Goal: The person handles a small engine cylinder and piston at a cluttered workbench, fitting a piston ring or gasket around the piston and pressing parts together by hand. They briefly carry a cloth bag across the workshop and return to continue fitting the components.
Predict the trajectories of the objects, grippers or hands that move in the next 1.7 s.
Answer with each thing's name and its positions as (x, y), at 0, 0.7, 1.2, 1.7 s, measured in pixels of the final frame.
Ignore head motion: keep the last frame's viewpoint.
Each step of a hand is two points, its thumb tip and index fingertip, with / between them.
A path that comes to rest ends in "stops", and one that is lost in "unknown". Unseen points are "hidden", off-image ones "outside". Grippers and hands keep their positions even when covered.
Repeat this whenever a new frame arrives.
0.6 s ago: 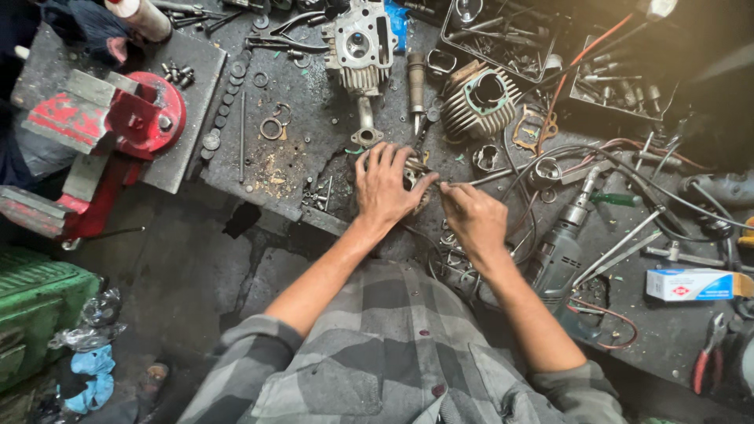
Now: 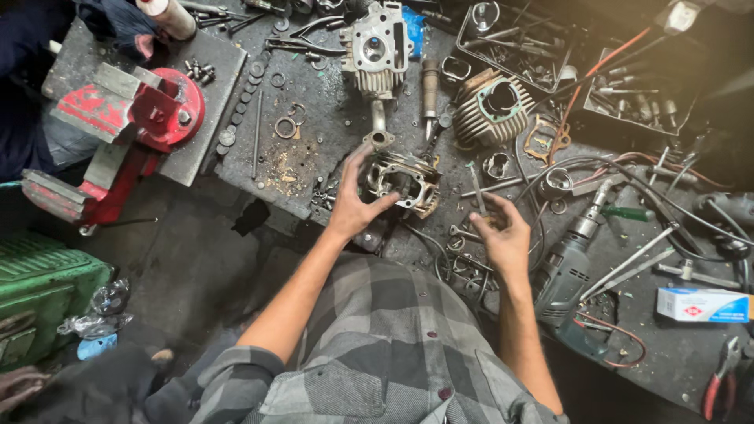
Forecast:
left hand: (400, 196)/(372, 145) (404, 198)/(389, 143) (410, 192)/(400, 143) (411, 182)/(400, 144)
right hand: (470, 215)/(483, 193) (408, 210)/(411, 197) (415, 202)/(417, 191) (414, 197)/(417, 187)

